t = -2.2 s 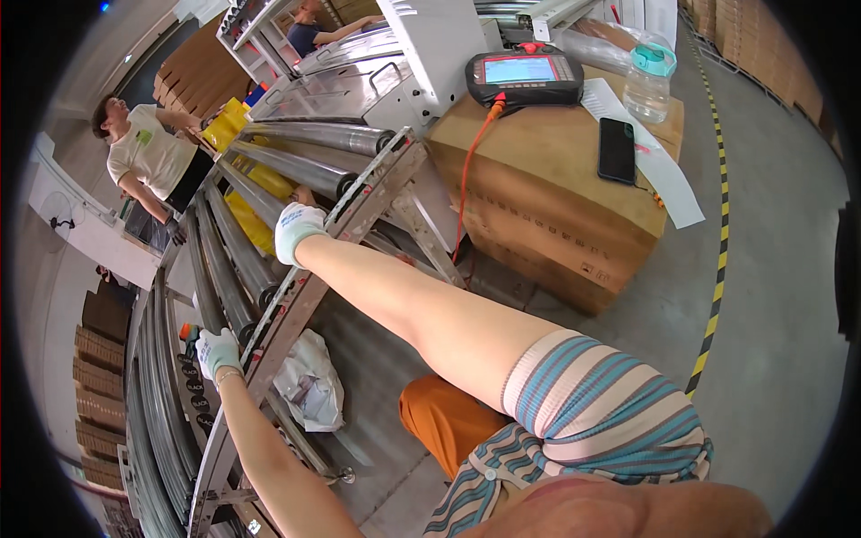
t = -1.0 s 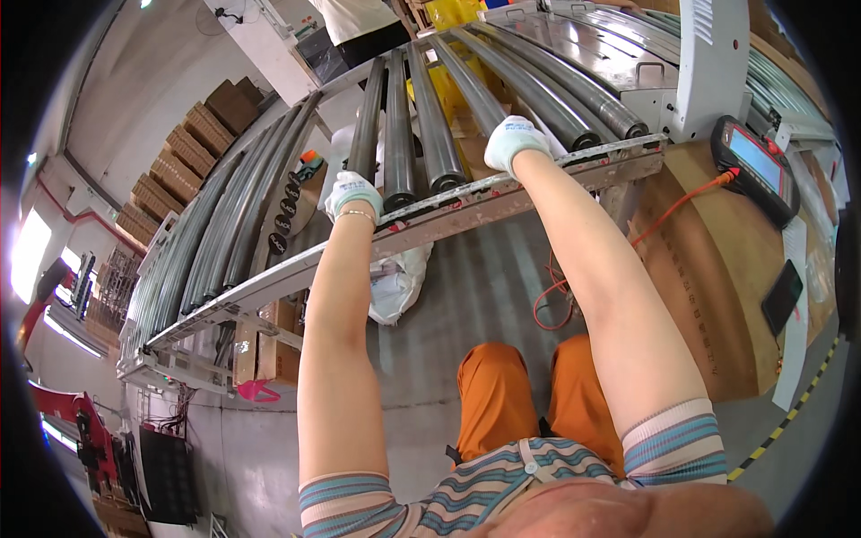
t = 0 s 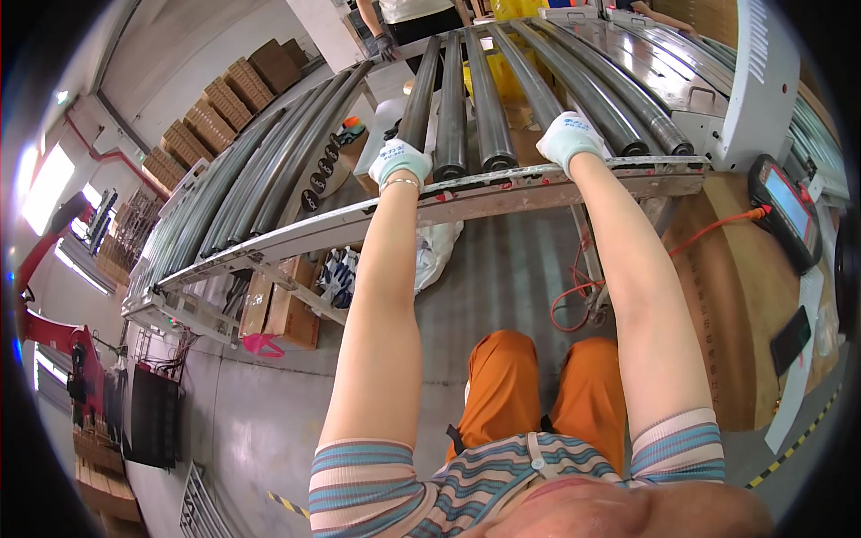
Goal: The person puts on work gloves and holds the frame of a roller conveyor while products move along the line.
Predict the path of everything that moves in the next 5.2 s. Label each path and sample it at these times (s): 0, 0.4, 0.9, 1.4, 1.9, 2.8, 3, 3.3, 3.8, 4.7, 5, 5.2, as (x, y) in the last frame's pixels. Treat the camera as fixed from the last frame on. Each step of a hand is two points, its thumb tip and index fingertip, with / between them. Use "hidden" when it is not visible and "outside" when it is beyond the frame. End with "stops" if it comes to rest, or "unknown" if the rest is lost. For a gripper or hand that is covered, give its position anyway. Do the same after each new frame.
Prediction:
left hand: (422, 156)/(394, 153) (426, 154)/(395, 154) (421, 156)/(396, 157) (423, 154)/(397, 155) (421, 136)/(401, 132) (401, 138)/(388, 127) (408, 135)/(390, 129) (420, 152)/(394, 142) (406, 144)/(395, 140) (410, 156)/(393, 156) stops
right hand: (551, 141)/(571, 127) (553, 141)/(572, 128) (548, 140)/(560, 132) (551, 142)/(563, 134) (546, 131)/(566, 108) (550, 127)/(558, 108) (551, 121)/(562, 102) (551, 135)/(567, 111) (552, 126)/(565, 111) (545, 141)/(561, 126) (541, 140)/(558, 125) (538, 140)/(554, 126)

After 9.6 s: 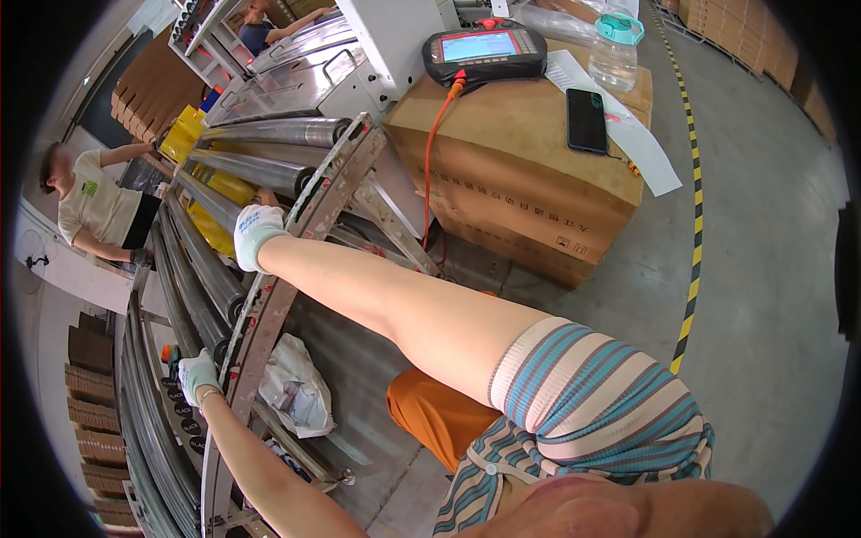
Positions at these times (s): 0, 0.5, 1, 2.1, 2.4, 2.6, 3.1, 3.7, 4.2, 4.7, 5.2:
right hand: (251, 254)/(254, 226) (252, 250)/(253, 231) (245, 251)/(254, 231) (252, 250)/(254, 228) (253, 252)/(254, 232) (253, 251)/(254, 231) (253, 249)/(254, 230) (255, 243)/(260, 218) (262, 205)/(262, 201) (258, 263)/(257, 243) (255, 253)/(257, 223)

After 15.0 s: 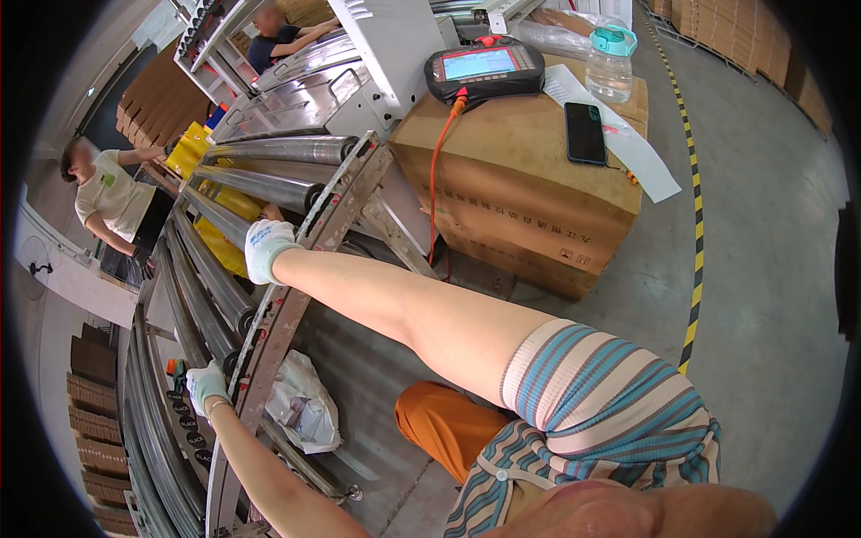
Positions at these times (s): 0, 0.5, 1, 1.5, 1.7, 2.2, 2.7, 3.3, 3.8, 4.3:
right hand: (263, 263)/(264, 246) (261, 265)/(263, 246) (260, 264)/(263, 246) (255, 267)/(265, 241) (264, 253)/(268, 226) (266, 258)/(272, 222) (251, 261)/(251, 247) (261, 268)/(261, 233) (260, 268)/(265, 237) (254, 266)/(257, 243)

